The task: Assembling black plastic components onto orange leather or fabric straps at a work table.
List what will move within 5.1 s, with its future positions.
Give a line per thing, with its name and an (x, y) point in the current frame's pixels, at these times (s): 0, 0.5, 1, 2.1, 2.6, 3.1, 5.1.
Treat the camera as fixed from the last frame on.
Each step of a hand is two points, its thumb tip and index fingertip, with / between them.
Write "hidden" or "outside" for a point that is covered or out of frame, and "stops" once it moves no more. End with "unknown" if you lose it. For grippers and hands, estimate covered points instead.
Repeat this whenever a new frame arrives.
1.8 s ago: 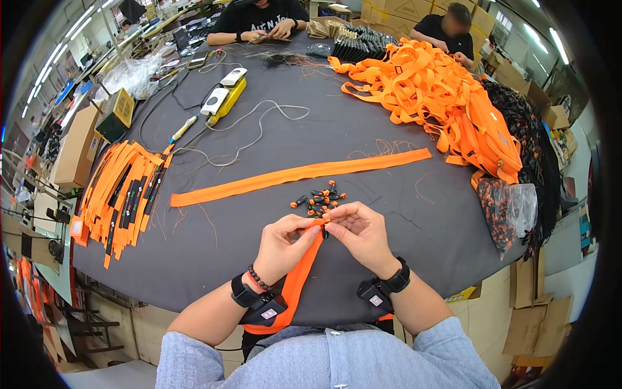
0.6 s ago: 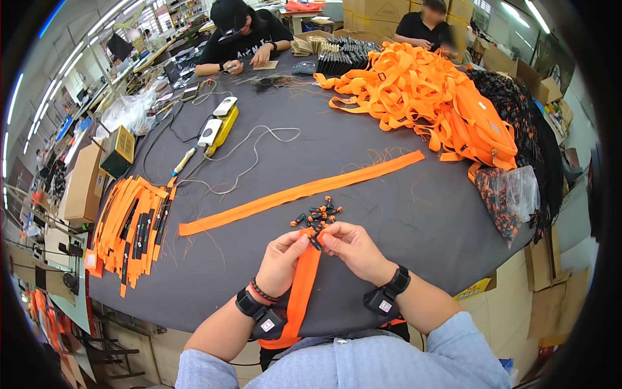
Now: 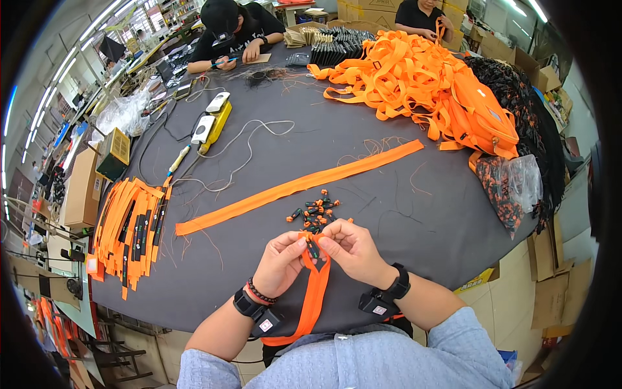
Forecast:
black and orange zipper slider: (313, 247) (316, 248) (316, 249) (317, 250) (315, 249) (315, 249) (322, 268)
left hand: (301, 242)/(312, 237) (306, 243)/(312, 241) (309, 245)/(314, 239) (312, 246)/(317, 239) (308, 241)/(317, 235) (308, 244)/(314, 237) (313, 258)/(326, 254)
right hand: (323, 243)/(321, 243) (324, 245)/(324, 242) (324, 244)/(323, 238) (324, 243)/(320, 236) (321, 241)/(317, 229) (323, 243)/(317, 234) (385, 181)/(379, 194)

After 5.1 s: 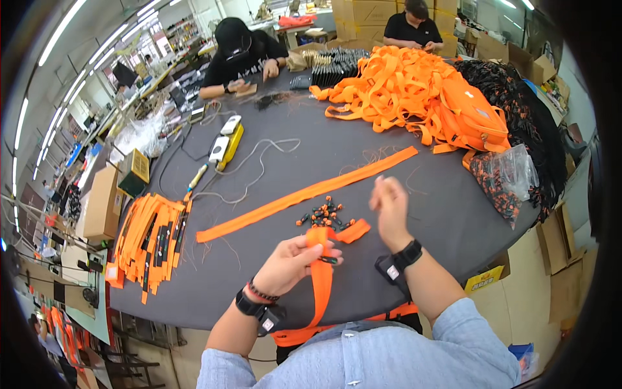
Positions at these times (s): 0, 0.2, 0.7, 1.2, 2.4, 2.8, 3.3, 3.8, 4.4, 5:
orange zipper tape: (322, 287) (311, 277) (258, 300) (304, 305) (304, 299) (304, 295) (305, 299) (304, 299) (304, 296) (318, 297)
black and orange zipper slider: (328, 260) (292, 246) (180, 328) hidden hidden hidden hidden hidden hidden hidden
black and orange zipper slider: hidden hidden hidden hidden (348, 226) (331, 239) (325, 241) (323, 240) (316, 243) (319, 248)
left hand: (319, 251)/(331, 248) (270, 241)/(282, 229) (171, 333)/(168, 322) (225, 294)/(226, 284) (312, 243)/(315, 240) (311, 240)/(313, 235) (319, 247)/(319, 238) (318, 247)/(319, 239) (306, 240)/(314, 235) (309, 246)/(316, 240)
right hand: (381, 183)/(377, 195) (326, 283)/(302, 280) (335, 254)/(337, 253) (328, 232)/(327, 233) (356, 224)/(352, 218) (338, 239)/(335, 234) (329, 243)/(328, 226) (329, 243)/(326, 225) (329, 239)/(324, 236) (327, 247)/(328, 244)

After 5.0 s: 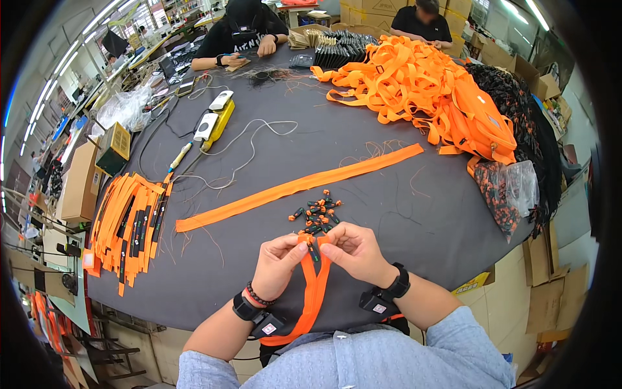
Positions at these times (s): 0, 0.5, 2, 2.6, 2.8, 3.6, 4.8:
orange zipper tape: (312, 305) (312, 308) (307, 309) (310, 311) (310, 311) (311, 311) (333, 324)
left hand: (303, 248)/(311, 241) (308, 253)/(314, 248) (309, 251)/(315, 242) (310, 252)/(318, 244) (312, 252)/(320, 245) (310, 250)/(315, 246) (262, 348)/(262, 335)
right hand: (324, 250)/(325, 247) (324, 254)/(323, 252) (323, 250)/(318, 236) (324, 248)/(319, 239) (324, 246)/(320, 241) (322, 245)/(322, 244) (458, 287)/(460, 285)

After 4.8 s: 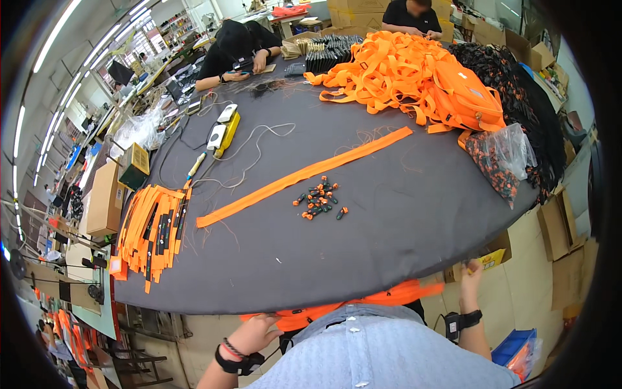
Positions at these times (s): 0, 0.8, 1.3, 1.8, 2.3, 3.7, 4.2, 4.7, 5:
orange zipper tape: (304, 173) (311, 189) (281, 266) (291, 282) (302, 268) (300, 272) stops
black and orange zipper slider: hidden hidden hidden hidden hidden (345, 214) (320, 211) (321, 218) (322, 211)
left hand: (278, 327)/(278, 315) (252, 227)/(256, 237) (235, 339)/(233, 344) (293, 236)/(293, 222) (313, 223)/(314, 217) (304, 211)/(307, 212) (306, 212)/(309, 211) (313, 219)/(313, 213) (314, 221)/(315, 214)
right hand: (468, 261)/(470, 260) (299, 223)/(289, 223) (326, 184)/(320, 188) (308, 215)/(304, 220) (324, 196)/(321, 198) (351, 218)/(349, 208) (328, 216)/(320, 208) (323, 214)/(320, 210) (324, 214)/(322, 203)

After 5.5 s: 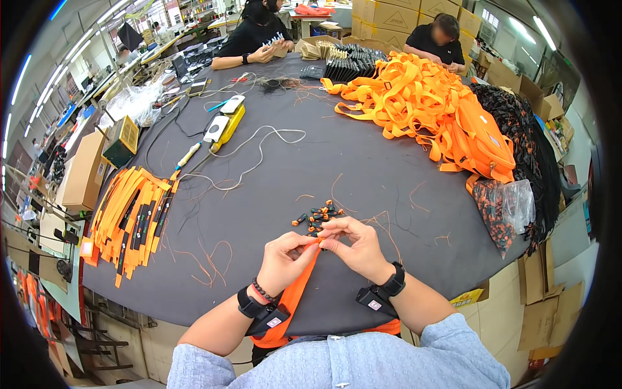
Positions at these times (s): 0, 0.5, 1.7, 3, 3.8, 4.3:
orange zipper tape: (290, 301) (290, 301) (308, 306) (299, 305) stops
black and orange zipper slider: (322, 242) (322, 248) (316, 255) (319, 252) stops
right hand: (325, 243)/(325, 226) (324, 244)/(325, 229) (324, 252)/(324, 251) (326, 248)/(321, 238) (324, 248)/(323, 244) (327, 245)/(320, 238)

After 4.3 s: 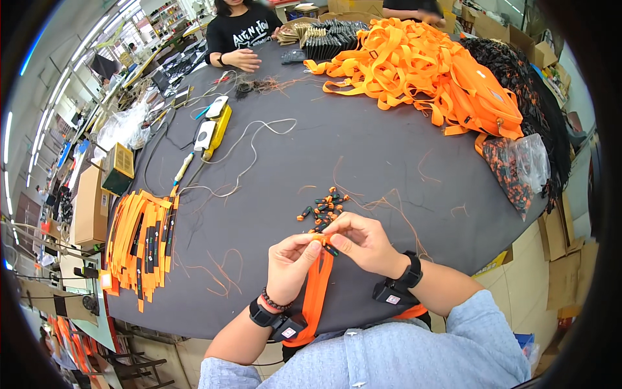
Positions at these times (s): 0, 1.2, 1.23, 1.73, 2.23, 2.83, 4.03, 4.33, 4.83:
orange zipper tape: (313, 305) (349, 260) (348, 260) (264, 302) (267, 313) (309, 312) (306, 295) (306, 294) (305, 300)
black and orange zipper slider: (330, 249) (353, 280) (352, 283) (207, 291) (183, 361) hidden hidden hidden hidden
black and orange zipper slider: hidden hidden hidden hidden hidden hidden (342, 198) (337, 204) (330, 237)
left hand: (316, 247)/(320, 238) (341, 270)/(351, 274) (341, 271)/(350, 273) (183, 293)/(180, 277) (182, 354)/(183, 349) (314, 250)/(315, 244) (315, 239)/(318, 233) (308, 233)/(314, 228) (312, 236)/(315, 226)
right hand: (335, 239)/(326, 232) (400, 153)/(393, 153) (398, 154)/(393, 154) (326, 319)/(303, 314) (335, 243)/(333, 241) (323, 254)/(323, 251) (344, 201)/(345, 193) (342, 206)/(340, 200) (332, 234)/(329, 226)

